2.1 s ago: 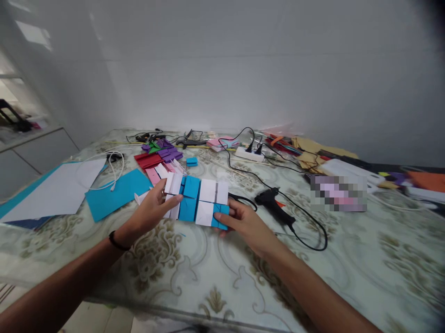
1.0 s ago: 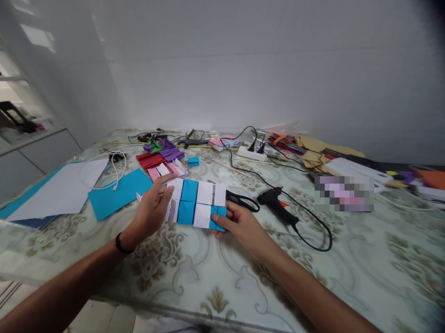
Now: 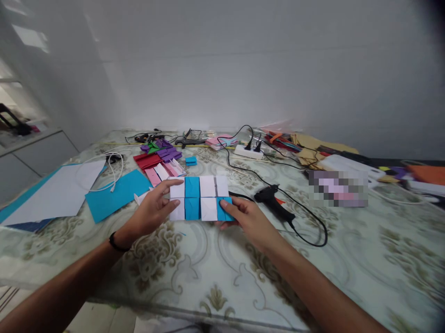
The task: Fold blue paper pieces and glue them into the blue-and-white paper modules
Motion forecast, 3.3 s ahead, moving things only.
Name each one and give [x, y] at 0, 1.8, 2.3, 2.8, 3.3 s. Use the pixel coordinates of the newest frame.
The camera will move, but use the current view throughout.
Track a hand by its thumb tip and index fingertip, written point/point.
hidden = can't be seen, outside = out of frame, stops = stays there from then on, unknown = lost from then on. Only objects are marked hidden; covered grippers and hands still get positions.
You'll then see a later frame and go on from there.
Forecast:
blue-and-white paper module assembly: [200, 198] [205, 202] [200, 192] [202, 199] [207, 207]
left hand: [181, 200]/[182, 184] [185, 205]/[185, 189] [181, 198]/[179, 181] [181, 202]/[182, 187] [156, 175]/[157, 168]

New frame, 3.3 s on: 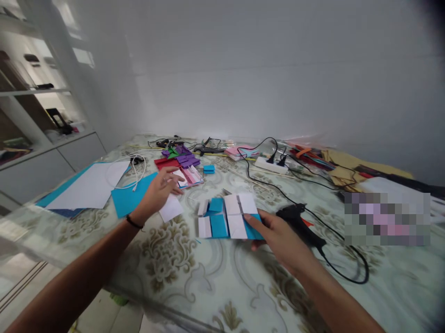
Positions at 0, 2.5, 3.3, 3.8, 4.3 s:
blue-and-white paper module assembly: [227, 216] [214, 221] [216, 226] stops
blue paper sheet: [132, 196] hidden [217, 168] [221, 128] [281, 110]
right hand: [239, 214]/[239, 221] [236, 225]/[231, 208] [268, 175]/[261, 176] [247, 145]/[248, 108] [276, 132]/[268, 117]

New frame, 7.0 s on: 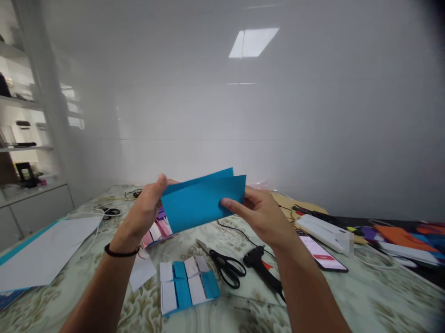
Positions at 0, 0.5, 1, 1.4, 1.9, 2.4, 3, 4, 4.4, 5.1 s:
blue paper sheet: [202, 201] [202, 226] [222, 222] [224, 227] [223, 228] [224, 228] [218, 230] [214, 249] [215, 239] [218, 224]
left hand: [170, 178]/[181, 197] [204, 216]/[209, 213] [216, 207]/[220, 210] [196, 202]/[193, 184] [197, 203]/[194, 188] [197, 201]/[196, 190] [192, 198]/[194, 189] [189, 200]/[192, 191] [189, 199]/[191, 177] [195, 207]/[199, 178]
right hand: [219, 197]/[215, 197] [210, 208]/[209, 189] [219, 191]/[221, 198] [218, 198]/[221, 197] [217, 200]/[219, 200] [216, 200]/[218, 198] [223, 193]/[228, 205] [234, 188]/[236, 203] [229, 187]/[234, 202] [231, 186]/[231, 196]

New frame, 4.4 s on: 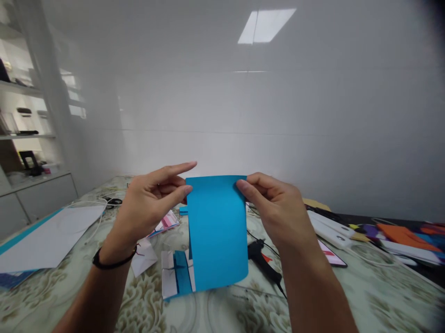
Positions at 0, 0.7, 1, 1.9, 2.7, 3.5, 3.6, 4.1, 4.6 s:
blue paper sheet: [218, 231] [221, 216] [221, 213] [219, 203] [216, 193] [209, 181] [206, 178] [208, 178] [210, 223]
left hand: [193, 190]/[195, 168] [199, 198]/[204, 169] [202, 201]/[205, 168] [201, 206]/[201, 155] [197, 203]/[195, 150] [194, 196]/[187, 144] [191, 194]/[184, 143] [198, 194]/[186, 142] [201, 208]/[204, 161]
right hand: [235, 180]/[239, 195] [237, 178]/[236, 189] [234, 180]/[234, 193] [235, 179]/[238, 194] [232, 181]/[237, 197] [229, 184]/[229, 198] [225, 186]/[230, 203] [223, 183]/[228, 194] [224, 192]/[228, 196]

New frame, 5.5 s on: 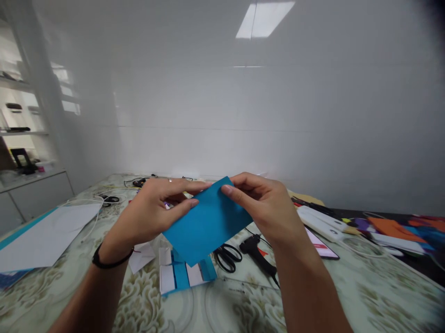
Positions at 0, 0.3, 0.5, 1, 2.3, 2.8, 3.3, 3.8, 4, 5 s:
blue paper sheet: [207, 222] [212, 207] [214, 203] [217, 200] [210, 225] [207, 196] [201, 206] [199, 234] [195, 242] [203, 305]
left hand: [197, 200]/[212, 184] [197, 201]/[206, 180] [197, 200]/[207, 177] [190, 194]/[200, 172] [198, 216]/[226, 186] [195, 199]/[206, 159] [191, 194]/[196, 158] [186, 193]/[193, 183] [185, 201]/[200, 185] [194, 262]/[181, 276]
right hand: [220, 185]/[220, 191] [231, 178]/[230, 184] [236, 174]/[234, 180] [242, 170]/[238, 175] [222, 185]/[220, 189] [227, 178]/[228, 189] [218, 185]/[222, 197] [220, 187]/[220, 198] [222, 194]/[217, 198] [198, 258]/[202, 271]

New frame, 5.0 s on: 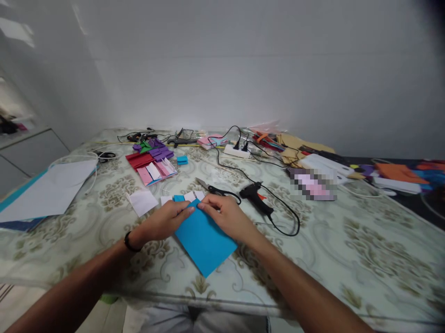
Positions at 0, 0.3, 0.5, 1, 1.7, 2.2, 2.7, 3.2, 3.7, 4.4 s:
blue paper sheet: [204, 239] [203, 234] [196, 217] [198, 211] [198, 219] [198, 224] [200, 226] [200, 229] [200, 259] [181, 226]
left hand: [195, 207]/[183, 219] [192, 202]/[180, 214] [186, 193]/[176, 205] [188, 192]/[188, 203] [191, 205]/[180, 216] [189, 203]/[192, 193] [190, 203]/[192, 193] [191, 204]/[192, 195] [200, 220]/[192, 221] [175, 190]/[170, 197]
right hand: [199, 204]/[203, 214] [199, 203]/[210, 216] [204, 202]/[219, 215] [211, 206]/[209, 202] [202, 204]/[201, 204] [204, 198]/[209, 210] [209, 193]/[221, 209] [211, 191]/[220, 208] [193, 218]/[209, 231] [201, 226]/[220, 239]

